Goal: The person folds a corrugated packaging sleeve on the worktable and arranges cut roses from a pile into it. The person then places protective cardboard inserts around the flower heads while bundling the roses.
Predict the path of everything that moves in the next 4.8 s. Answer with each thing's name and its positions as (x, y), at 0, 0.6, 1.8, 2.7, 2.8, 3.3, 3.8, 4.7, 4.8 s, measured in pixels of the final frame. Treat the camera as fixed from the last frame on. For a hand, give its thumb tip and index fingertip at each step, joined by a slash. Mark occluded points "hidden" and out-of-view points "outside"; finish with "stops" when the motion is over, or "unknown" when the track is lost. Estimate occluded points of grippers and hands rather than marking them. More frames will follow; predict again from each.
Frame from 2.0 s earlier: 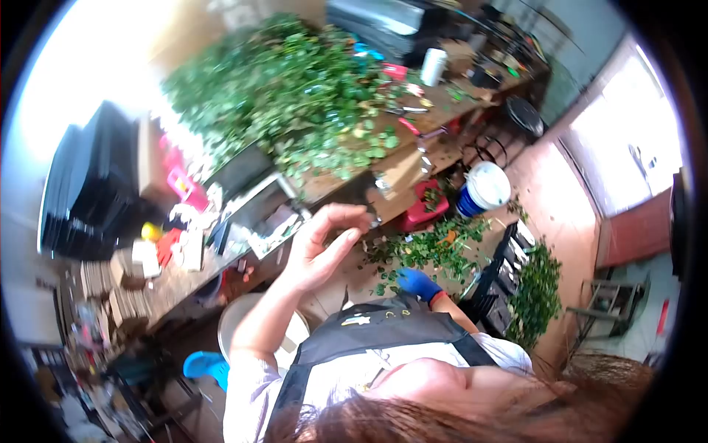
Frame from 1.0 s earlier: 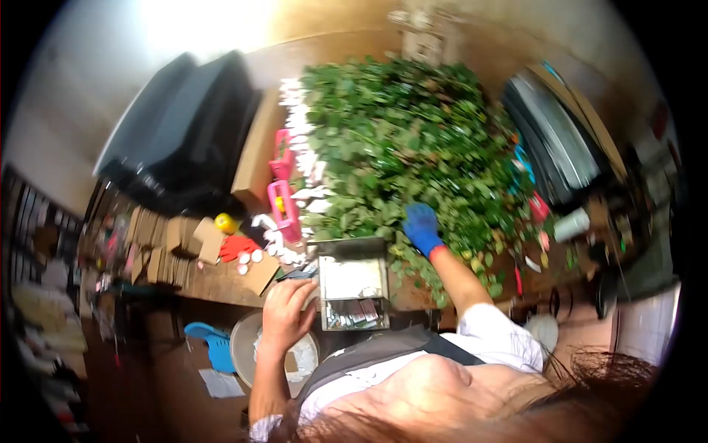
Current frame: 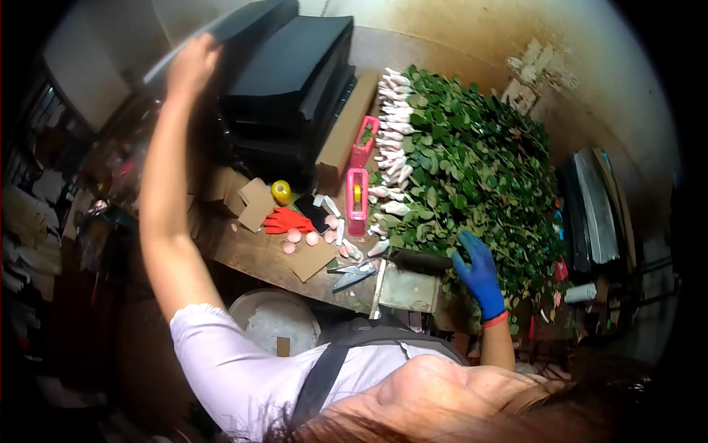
long black corrugated sleeve: (230, 39) (450, 209) (418, 294) (423, 276) (427, 277) (432, 265) (423, 273) (419, 279) (416, 276)
brown cardboard insert: (311, 258) (311, 258) (311, 258) (311, 258) (311, 258) (308, 257) (398, 288) (399, 282) (398, 281)
left hand: (219, 50)/(207, 51) (466, 222)/(477, 204) (405, 300)/(414, 273) (399, 298)/(412, 271) (400, 289)/(412, 271) (405, 288)/(414, 272) (393, 294)/(396, 281) (390, 298)/(402, 290) (388, 298)/(400, 289)
right hand: (455, 257)/(460, 234) (541, 252)/(546, 227) (443, 259)/(441, 247) (394, 314)/(390, 299) (373, 307)/(367, 293) (329, 263)/(321, 259) (408, 286)/(411, 290) (406, 318)/(405, 306) (418, 306)/(414, 293)

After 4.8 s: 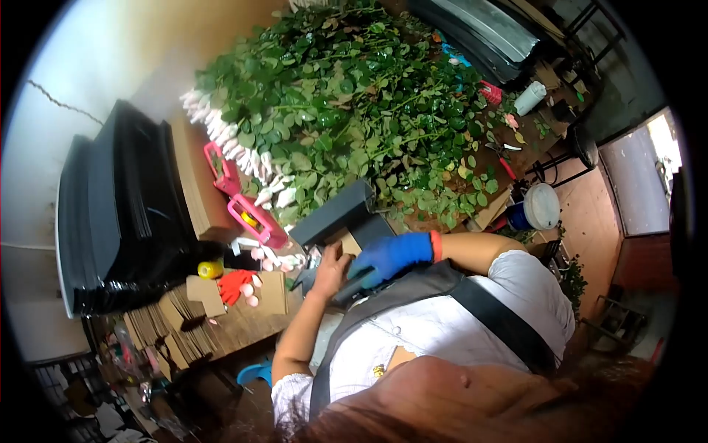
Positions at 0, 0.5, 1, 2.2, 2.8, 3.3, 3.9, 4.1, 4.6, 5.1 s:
long black corrugated sleeve: (360, 225) (359, 232) (362, 234) (366, 237) (360, 230) (357, 234) (356, 231) (355, 230) (347, 232) (351, 235)
leafy pale pink rose: hidden hidden (371, 155) (379, 153) (418, 217) (405, 231) stops
right hand: (364, 275)/(352, 265) (354, 110)/(347, 109) (393, 144)/(375, 141) (426, 146)/(408, 134) (438, 206)/(440, 200) (366, 132)/(340, 109) (374, 134)/(356, 129) (378, 166)/(357, 150) (278, 54)/(261, 42) (288, 56)/(285, 56)

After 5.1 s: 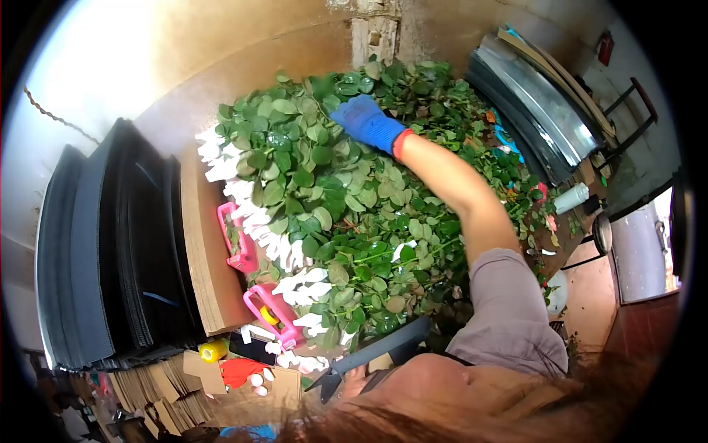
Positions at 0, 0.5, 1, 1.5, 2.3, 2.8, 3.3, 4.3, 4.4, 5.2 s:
long black corrugated sleeve: (385, 347) (392, 348) (394, 352) (395, 351) (402, 362) (389, 355) stops
leafy pale pink rose: (315, 133) (354, 231) (378, 254) (431, 262) (416, 351) (434, 340) (438, 348) hidden hidden hidden
leafy pale pink rose: hidden hidden hidden hidden hidden hidden (400, 267) (441, 336) (447, 332) (441, 342)
left hand: (380, 377)/(379, 361) (386, 387)/(383, 375) (386, 388)/(384, 374) (386, 386)/(383, 374) (386, 385)/(383, 372) (384, 388)/(386, 371) (385, 380)/(387, 371) (384, 372)/(362, 352) (383, 372)/(362, 352) (381, 370)/(374, 358)
right hand: (346, 120)/(341, 119) (391, 218)/(390, 214) (421, 247)/(418, 222) (464, 257)/(460, 231) (466, 322)/(446, 325) (461, 327)/(452, 324) (428, 274)/(422, 269) (476, 326)/(466, 317) (480, 323)/(471, 315) (433, 217)/(427, 203)

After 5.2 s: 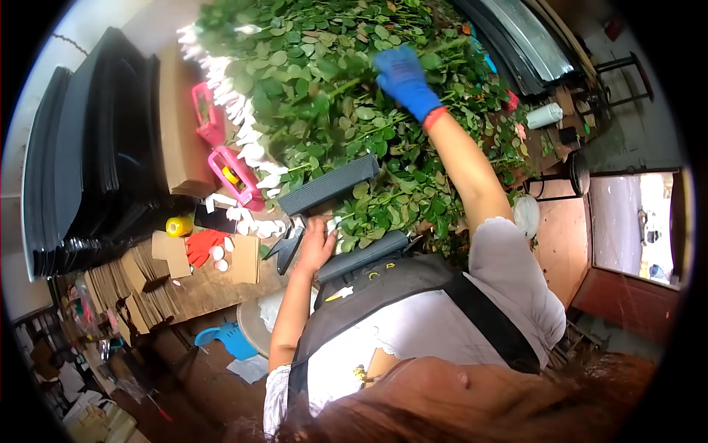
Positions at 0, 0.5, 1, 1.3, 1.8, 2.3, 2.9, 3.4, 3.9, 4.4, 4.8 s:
leafy pale pink rose: (348, 83) (389, 178) (403, 194) (396, 199) (396, 199) (396, 199) (396, 199) (396, 199) hidden hidden hidden
bunch of leafy roses: hidden hidden hidden (331, 85) (321, 55) (326, 113) hidden hidden hidden hidden hidden
leafy pale pink rose: hidden hidden hidden hidden hidden hidden (337, 73) (337, 81) (388, 187) stops
left hand: (335, 232)/(329, 218) (331, 226)/(327, 219) (331, 227)/(322, 210) (329, 226)/(318, 209) (330, 227)/(321, 211) (330, 227)/(324, 210) (330, 226)/(323, 209) (329, 225)/(321, 208) (331, 224)/(322, 210) (330, 225)/(321, 213) (299, 220)/(304, 224)
right hand: (385, 76)/(379, 64) (454, 142)/(441, 131) (441, 172)/(435, 165) (373, 102)/(364, 82) (369, 59)/(351, 44) (371, 99)/(366, 92) (374, 51)/(363, 49) (398, 70)/(387, 58) (418, 181)/(407, 167) (343, 203)/(354, 198) (343, 204)/(352, 196)

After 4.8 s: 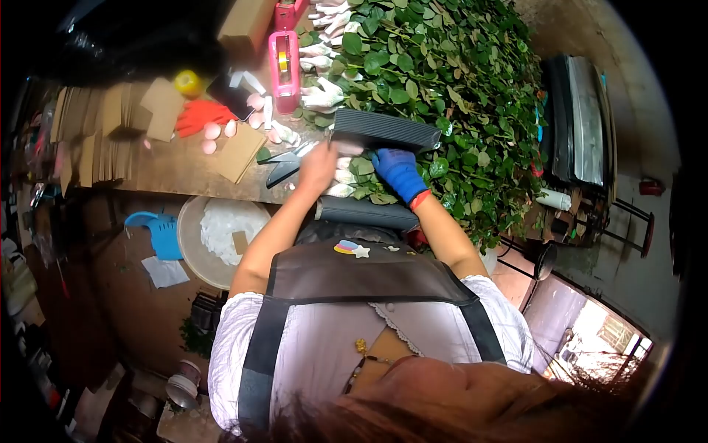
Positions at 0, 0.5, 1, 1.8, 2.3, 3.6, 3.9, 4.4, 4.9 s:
left hand: (327, 144)/(326, 150) (338, 147)/(330, 151) (340, 166)/(326, 162) (307, 164)/(301, 168) (329, 192)/(321, 189) (342, 193)/(332, 156) (342, 192)/(332, 156) (345, 178)/(334, 160) (344, 171)/(335, 153)
right hand: (369, 155)/(379, 154) (367, 159)/(378, 159) (365, 170)/(378, 161) (362, 181)/(375, 158) (361, 195)/(365, 190) (358, 183)/(359, 176) (355, 182)/(357, 177) (353, 173)/(360, 167) (362, 160)/(364, 154)

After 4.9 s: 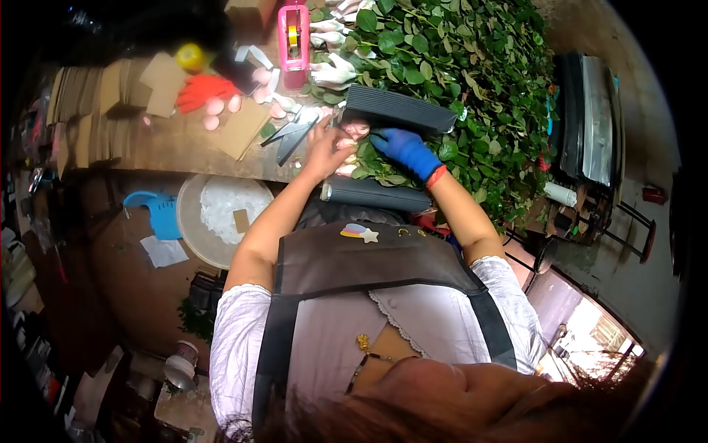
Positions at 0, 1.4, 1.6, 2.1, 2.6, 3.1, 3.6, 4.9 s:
short black corrugated sheet: hidden hidden hidden hidden hidden hidden (332, 48) (398, 85)
left hand: (352, 150)/(344, 131) (357, 142)/(342, 131) (348, 135)/(341, 128) (351, 150)/(335, 126) (350, 151)/(337, 128) unknown
right hand: (372, 140)/(373, 134) (365, 139)/(365, 129) (376, 145)/(376, 136) (356, 177)/(363, 168) (347, 175)/(346, 161) (374, 168)/(370, 148) (448, 134)/(399, 103) (379, 137)/(382, 116)

